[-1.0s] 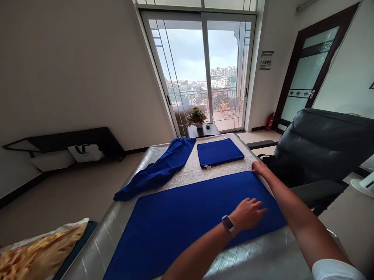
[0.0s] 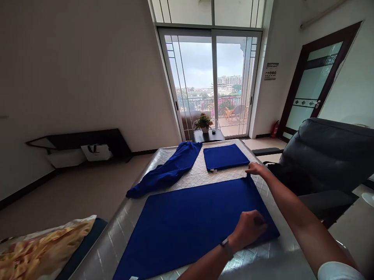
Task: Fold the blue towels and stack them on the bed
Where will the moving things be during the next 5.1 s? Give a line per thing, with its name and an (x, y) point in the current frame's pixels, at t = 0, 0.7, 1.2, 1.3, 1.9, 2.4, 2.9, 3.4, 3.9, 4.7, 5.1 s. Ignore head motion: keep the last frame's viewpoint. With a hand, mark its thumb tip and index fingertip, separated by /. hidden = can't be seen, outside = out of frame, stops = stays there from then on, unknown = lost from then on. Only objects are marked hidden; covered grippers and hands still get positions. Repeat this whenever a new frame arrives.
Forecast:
blue towel: (199, 222) (182, 232) (175, 238) (174, 237) (179, 230) (172, 192) (195, 204) (236, 180) (199, 217) (196, 210) (194, 230)
left hand: (267, 227)/(265, 226) (134, 269)/(134, 265) outside outside (110, 278)/(115, 279) (94, 216)/(96, 205) (134, 182)/(135, 178) (193, 206)/(199, 204) (162, 252)/(165, 251) (154, 250)/(155, 244) (127, 231)/(129, 221)
right hand: (243, 170)/(245, 170) (162, 187)/(160, 186) (139, 203)/(142, 199) (142, 203)/(144, 200) (150, 189)/(151, 188) (204, 153)/(205, 151) (233, 157)/(235, 155) (248, 132)/(249, 130) (206, 208)/(205, 210) (241, 227)/(234, 225) (257, 211)/(250, 203)

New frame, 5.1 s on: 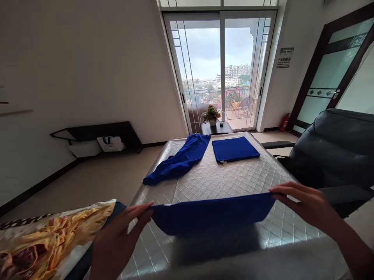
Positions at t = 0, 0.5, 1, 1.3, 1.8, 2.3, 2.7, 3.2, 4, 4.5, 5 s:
blue towel: (213, 214) (217, 172) (219, 192) (219, 194) (218, 200) stops
left hand: (153, 211)/(153, 203) (170, 158)/(170, 156) (189, 213)/(188, 214) (185, 223)/(187, 223) (182, 235)/(185, 232) (200, 223)/(203, 219) (247, 214)/(244, 198) (202, 227)/(193, 212) (237, 201)/(232, 188) (198, 208)/(191, 196) (201, 202)/(192, 193)
right hand: (276, 200)/(269, 191) (256, 149)/(255, 148) (256, 207)/(253, 209) (262, 215)/(254, 215) (263, 224)/(258, 224) (255, 217)/(251, 217) (245, 214)/(244, 200) (245, 216)/(246, 201) (238, 197)/(239, 186) (237, 192)/(239, 182) (234, 177)/(234, 170)

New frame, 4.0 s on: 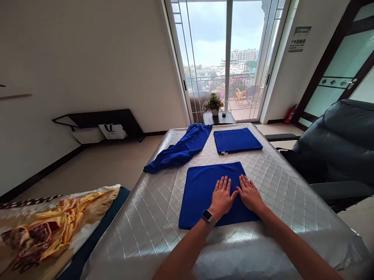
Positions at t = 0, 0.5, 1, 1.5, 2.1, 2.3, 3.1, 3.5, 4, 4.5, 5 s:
left hand: (237, 193)/(232, 180) (198, 197)/(190, 186) (200, 192)/(192, 183) (237, 172)/(234, 165) (197, 174)/(192, 167) (197, 173)/(192, 167) (193, 173)/(191, 167) (193, 173)/(190, 167) (201, 176)/(198, 169) (234, 171)/(232, 167) (202, 174)/(198, 167)
right hand: (237, 188)/(239, 178) (237, 184)/(239, 174) (234, 169)/(235, 162) (235, 171)/(234, 163) (234, 170)/(234, 163) (233, 170)/(234, 163) (241, 162)/(238, 161) (239, 163)/(237, 161) (232, 170)/(235, 163) stops

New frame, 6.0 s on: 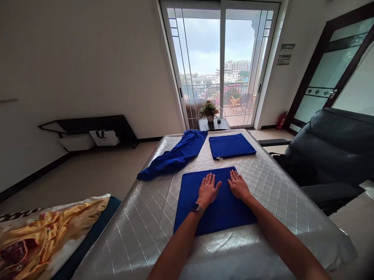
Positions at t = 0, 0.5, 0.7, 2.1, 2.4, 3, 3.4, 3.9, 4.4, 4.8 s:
blue towel: (215, 200) (215, 200) (215, 200) (215, 200) (215, 200) (215, 200) (215, 200) (211, 198) (212, 193) (227, 199)
left hand: (219, 183)/(214, 175) (195, 187)/(188, 180) (195, 187)/(188, 179) (192, 209)/(185, 195) (200, 206)/(192, 193) (215, 212)/(210, 197) (186, 222)/(181, 206) (182, 236)/(183, 231) (177, 232)/(181, 226) (168, 220)/(174, 207)
right hand: (229, 180)/(230, 172) (228, 180)/(231, 172) (230, 185)/(232, 176) (233, 195)/(234, 185) (235, 210)/(237, 196) (236, 210)/(237, 196) (236, 211)/(236, 197) (253, 221)/(248, 223) (253, 202)/(247, 201) (288, 191)/(274, 184)

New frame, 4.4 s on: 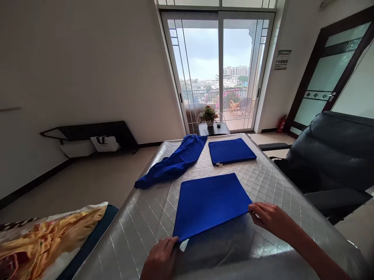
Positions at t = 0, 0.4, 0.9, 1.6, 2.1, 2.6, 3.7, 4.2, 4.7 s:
blue towel: (212, 203) (225, 212) (241, 174) (231, 147) stops
blue towel: (175, 163) (175, 163) (175, 163) (175, 163) (175, 163) (175, 164) hidden (216, 236) (218, 248)
left hand: (175, 246)/(179, 239) (163, 236)/(170, 220) (206, 144)/(204, 146) (216, 159)/(218, 159) (215, 164)/(218, 162) (148, 173)/(148, 172) unknown
right hand: (255, 213)/(248, 212) (291, 202)/(276, 194) (261, 136)/(262, 138) (255, 154)/(252, 154) (255, 158)/(251, 156) (271, 183)/(268, 182) unknown

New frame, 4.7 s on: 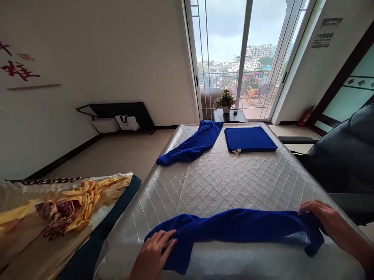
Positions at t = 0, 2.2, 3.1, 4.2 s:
blue towel: (234, 226) (226, 195) (224, 178) (229, 199)
left hand: (175, 240)/(176, 232) (149, 150)/(145, 152) (169, 201)/(169, 201) (169, 184)/(169, 176)

